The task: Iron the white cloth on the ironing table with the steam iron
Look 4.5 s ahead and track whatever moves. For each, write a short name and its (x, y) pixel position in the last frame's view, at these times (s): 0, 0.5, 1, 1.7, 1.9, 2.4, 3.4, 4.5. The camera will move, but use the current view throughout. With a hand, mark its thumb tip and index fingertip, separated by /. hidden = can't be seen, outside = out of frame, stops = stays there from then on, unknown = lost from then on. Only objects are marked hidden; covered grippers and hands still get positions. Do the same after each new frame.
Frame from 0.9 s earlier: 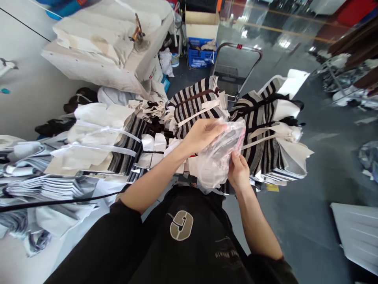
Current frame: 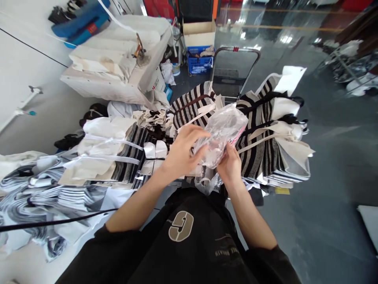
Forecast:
small translucent plastic bag of pens: (223, 134) (217, 143) (219, 144) (223, 145) (223, 145) (224, 144) (221, 141) (231, 141)
left hand: (205, 142)/(211, 134) (203, 150)/(204, 152) (190, 156)/(193, 151) (205, 164)/(207, 160) (203, 164)/(205, 158) (206, 167)/(210, 164) (200, 156)/(204, 154) (211, 174)/(217, 170)
right hand: (227, 141)/(223, 137) (212, 151)/(211, 149) (213, 154)/(210, 153) (214, 155)/(210, 154) (213, 156)/(210, 157) (216, 154)/(212, 156) (212, 158)/(208, 159) (224, 158)/(218, 161)

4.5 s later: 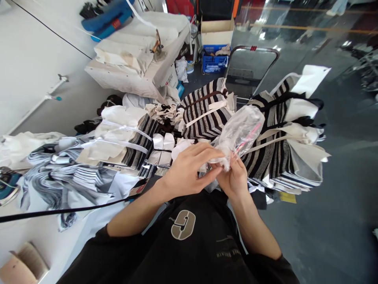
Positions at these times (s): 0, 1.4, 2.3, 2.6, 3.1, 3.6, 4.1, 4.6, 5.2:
small translucent plastic bag of pens: (240, 134) (246, 135) (250, 136) (251, 135) (249, 137) (239, 137) (234, 138) (220, 157) (213, 164)
left hand: (216, 165)/(223, 161) (220, 162)/(215, 160) (217, 161)/(219, 158) (217, 165)/(223, 159) (220, 163)/(216, 161) (217, 161)/(219, 159) (212, 162)/(219, 159) (194, 154)/(191, 149) (216, 165)/(210, 164)
right hand: (231, 150)/(225, 155) (231, 155)/(227, 152) (230, 157)/(227, 152) (229, 156)/(225, 156) (222, 159)/(220, 153) (226, 152)/(223, 153) (226, 150)/(223, 149) (218, 166)/(217, 167) (212, 163)/(208, 167)

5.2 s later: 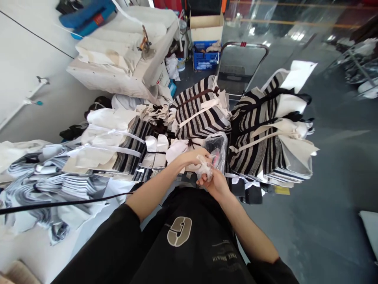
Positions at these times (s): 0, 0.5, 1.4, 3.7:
right hand: (206, 163)/(203, 167) (207, 184)/(203, 183) (166, 188)/(168, 185) (67, 260)/(78, 256)

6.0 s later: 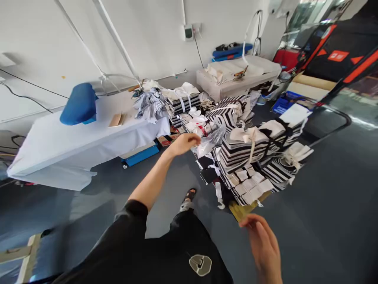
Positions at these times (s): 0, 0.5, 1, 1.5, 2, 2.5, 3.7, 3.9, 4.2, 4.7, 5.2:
small translucent plastic bag of pens: hidden hidden hidden (199, 117) (185, 105) (127, 94) (100, 86) (98, 86) (94, 83) (80, 83) (74, 84)
right hand: (259, 222)/(249, 217) (199, 142)/(196, 145) (207, 135)/(208, 136) (209, 133)/(213, 133) (186, 104)/(185, 112) (137, 88)/(138, 94) (102, 77)/(106, 85) (102, 79)/(106, 86) (102, 76)/(106, 81) (86, 78)/(88, 84) (86, 80)/(89, 85)

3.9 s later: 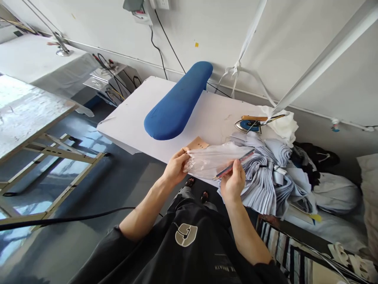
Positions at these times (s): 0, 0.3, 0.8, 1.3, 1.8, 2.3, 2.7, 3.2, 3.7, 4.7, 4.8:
small translucent plastic bag of pens: (216, 160) (217, 141) (196, 120) (187, 119) (190, 114) (187, 114) (185, 110) (178, 107) (181, 114) stops
left hand: (193, 154)/(189, 153) (186, 139)/(187, 142) (169, 119)/(171, 127) (164, 119)/(180, 126) (172, 118)/(179, 123) (172, 115)/(173, 118) (167, 110)/(171, 114) (158, 105)/(163, 114) (177, 112)/(178, 117) (176, 112)/(181, 120) (173, 109)/(178, 118)
right hand: (238, 158)/(229, 165) (245, 140)/(238, 146) (213, 121)/(207, 127) (210, 120)/(206, 127) (204, 120)/(201, 131) (205, 119)/(199, 126) (205, 117)/(201, 113) (200, 116)/(197, 117) (196, 115)/(189, 120) (197, 115)/(196, 120) (196, 116)/(193, 121)

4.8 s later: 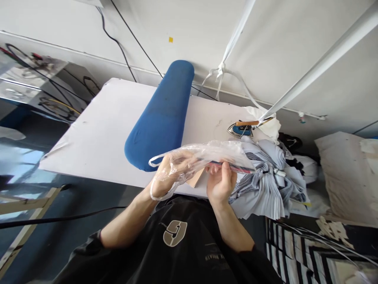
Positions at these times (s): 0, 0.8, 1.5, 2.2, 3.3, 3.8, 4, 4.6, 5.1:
small translucent plastic bag of pens: (207, 159) (263, 178) (242, 189) (247, 227) outside hidden hidden hidden hidden
red pen: hidden (192, 161) (210, 173) stops
left hand: (196, 159)/(197, 163) (182, 164)/(179, 166) (206, 183)/(207, 182) (249, 234)/(255, 222) outside outside outside (200, 180)/(197, 167) (198, 178)/(197, 168)
right hand: (226, 162)/(219, 165) (277, 186)/(274, 191) (261, 196)/(259, 200) (269, 226)/(260, 223) outside outside unknown

